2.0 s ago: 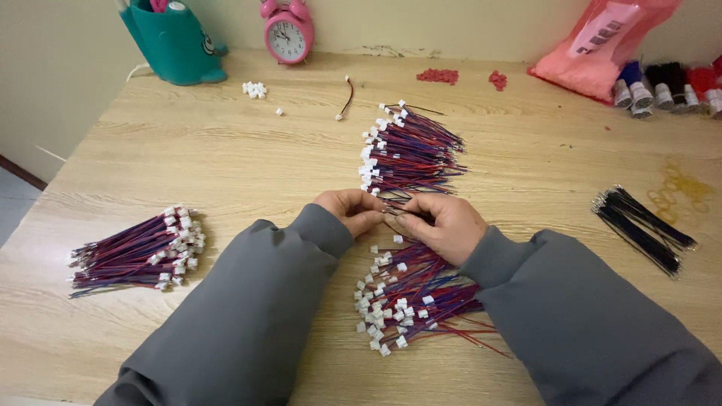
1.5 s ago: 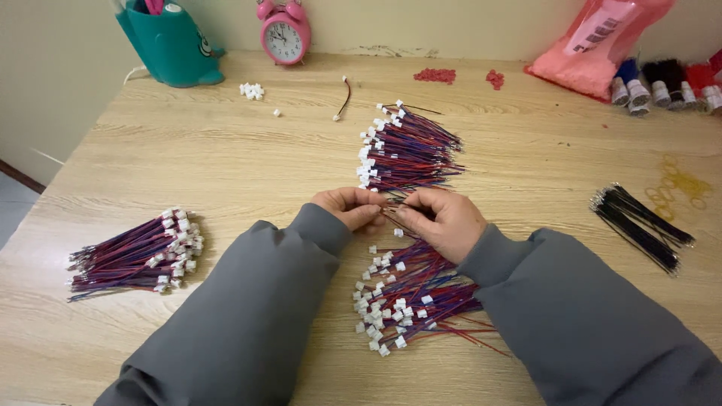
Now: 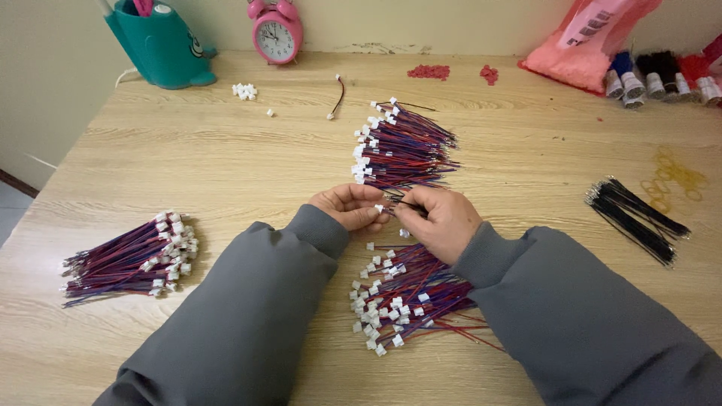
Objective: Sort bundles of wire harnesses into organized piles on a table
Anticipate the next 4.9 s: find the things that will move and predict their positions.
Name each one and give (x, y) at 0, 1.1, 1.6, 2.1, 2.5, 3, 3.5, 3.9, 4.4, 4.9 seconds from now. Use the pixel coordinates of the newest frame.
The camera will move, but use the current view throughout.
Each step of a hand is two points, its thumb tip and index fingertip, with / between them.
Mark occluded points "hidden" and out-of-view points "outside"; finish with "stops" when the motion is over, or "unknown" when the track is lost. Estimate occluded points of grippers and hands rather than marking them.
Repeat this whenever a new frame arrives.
small bunch of black wires: (408, 204) (414, 178) (413, 187) (408, 205) stops
wire harness with white connector: hidden hidden (408, 238) (395, 213) stops
left hand: (377, 212)/(379, 196) (389, 215)/(387, 185) (398, 238)/(408, 233) (384, 209)/(385, 200) stops
right hand: (401, 208)/(401, 215) (418, 178)/(416, 183) (410, 190)/(406, 191) (399, 212)/(398, 211) (400, 213)/(399, 208) (401, 211)/(402, 207) (400, 210)/(404, 208) (402, 211)/(405, 209) (400, 207)/(406, 209) (396, 210)/(403, 213)

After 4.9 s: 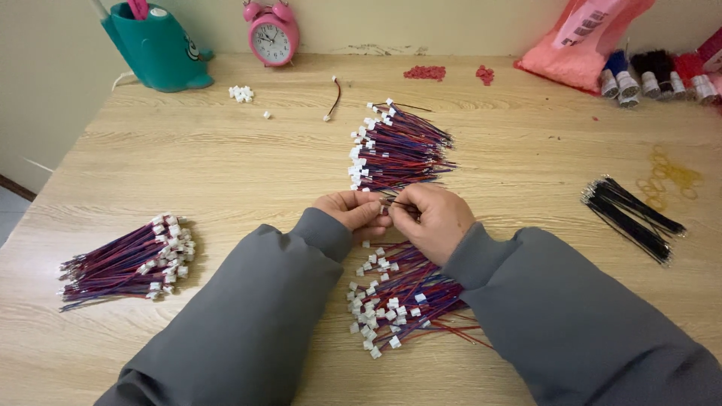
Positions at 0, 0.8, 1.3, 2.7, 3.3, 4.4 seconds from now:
wire harness with white connector: hidden (391, 244) (387, 220) (388, 216) (386, 214) (391, 204)
left hand: (379, 206)/(383, 203) (366, 250)/(370, 232) (370, 222)/(375, 212) (378, 216)/(377, 207) (381, 215)/(381, 205) (392, 243)/(395, 238)

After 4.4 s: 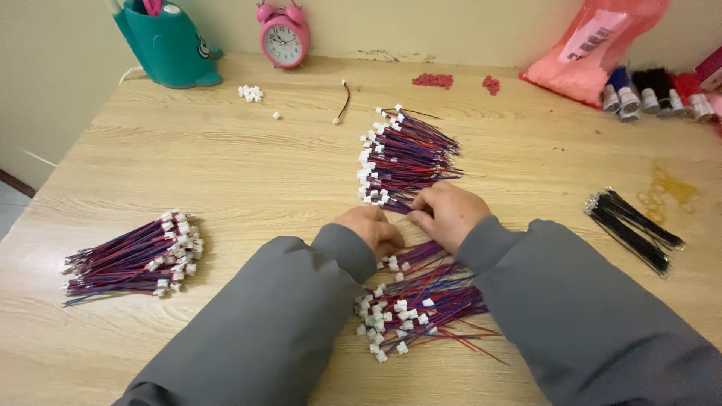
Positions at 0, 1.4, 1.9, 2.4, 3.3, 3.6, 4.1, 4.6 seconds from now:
bundle of red and purple wire harnesses: (417, 297) (430, 268) (411, 279) (444, 300) (424, 278) (431, 266) (447, 250) (447, 253)
small bunch of wire harnesses: (395, 205) (395, 205) (433, 222) (434, 212) (424, 197) (416, 185) (420, 178) (420, 178)
left hand: (396, 246)/(399, 242) (428, 293)/(437, 260) (409, 227)/(422, 210) (401, 202)/(413, 203) (399, 201)/(404, 200) (390, 193)/(397, 191) (404, 201)/(408, 181) (423, 275)/(428, 234)
right hand: (412, 215)/(415, 213) (452, 226)/(456, 219) (405, 328)/(403, 248) (441, 300)/(436, 280) (424, 295)/(415, 254) (435, 280)/(433, 246) (440, 263)/(439, 226) (603, 227)/(640, 199)

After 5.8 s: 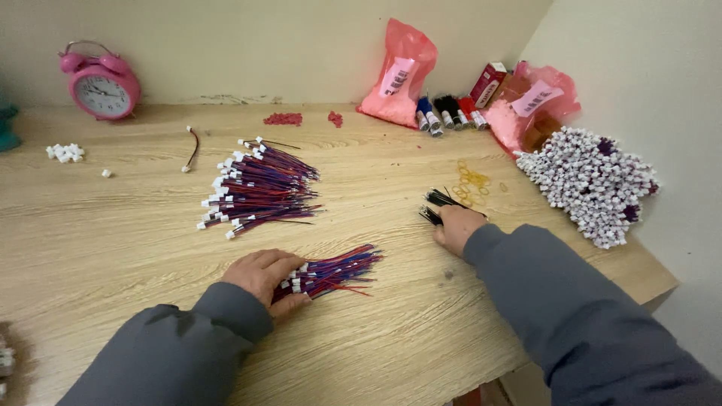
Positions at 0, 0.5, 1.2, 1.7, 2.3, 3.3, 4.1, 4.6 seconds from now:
bundle of red and purple wire harnesses: (323, 275) (322, 274) (306, 286) stops
thick bundle of black wires: (442, 220) (472, 170) (367, 188) (254, 220) (301, 201) (292, 211) (283, 213) (286, 217)
left hand: (310, 298)/(303, 262) (308, 299)/(306, 256) (296, 258)/(280, 211) (254, 226)/(252, 218) (275, 240)/(265, 220) (261, 235)/(269, 219) (261, 234)/(262, 225) (259, 232)/(261, 222)
right hand: (436, 230)/(444, 222) (462, 169)/(476, 188) (375, 191)/(365, 196) (276, 225)/(286, 236) (289, 211)/(289, 206) (270, 224)/(274, 220) (283, 223)/(280, 214) (283, 227)/(287, 223)

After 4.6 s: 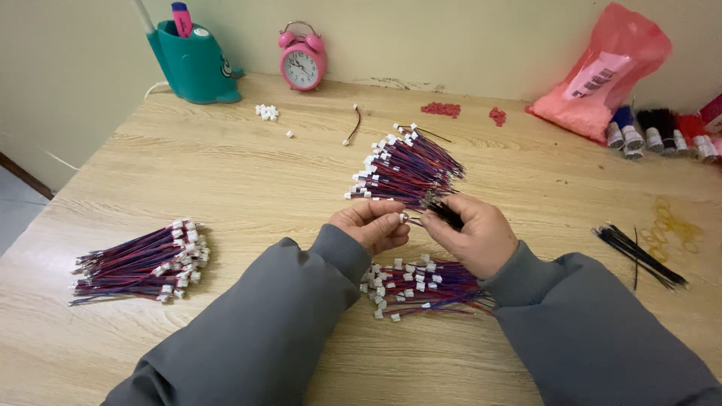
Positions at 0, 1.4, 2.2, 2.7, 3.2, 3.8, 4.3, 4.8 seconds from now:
thick bundle of black wires: (447, 214) (442, 218) (436, 219) (474, 183) (523, 162) (484, 176) (450, 209) (442, 218)
wire harness with white connector: (420, 224) (417, 224) (416, 225) (442, 200) (404, 209) (408, 211) hidden hidden
wire harness with white connector: hidden hidden hidden hidden hidden hidden (439, 265) (426, 238)
left hand: (396, 217)/(400, 208) (397, 218)/(401, 211) (400, 222)/(403, 213) (401, 208)/(394, 185) (379, 201)/(382, 192) (421, 268)/(416, 252) (409, 247)/(417, 242) (403, 223)/(407, 216)
right hand: (424, 220)/(428, 216) (423, 223)/(430, 224) (420, 222)/(421, 220) (456, 179)/(455, 198) (506, 155)/(493, 173) (473, 171)/(473, 191) (427, 215)/(433, 222) (424, 228)/(422, 218)

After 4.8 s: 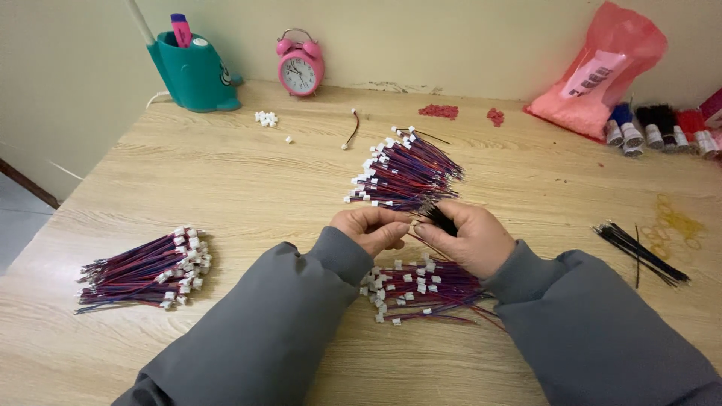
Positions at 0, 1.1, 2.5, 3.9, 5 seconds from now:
thick bundle of black wires: (441, 220) (439, 220) (446, 207) (454, 192) (506, 174)
wire harness with white connector: (426, 240) (416, 232) (422, 233) (401, 214) (411, 223)
left hand: (403, 226)/(407, 218) (400, 230)/(401, 212) (394, 220)/(395, 205) (372, 203)/(375, 183) (385, 217)/(390, 205)
right hand: (423, 230)/(422, 220) (419, 228)/(426, 223) (428, 211)/(432, 216) (443, 193)/(438, 191) (496, 168)/(484, 172)

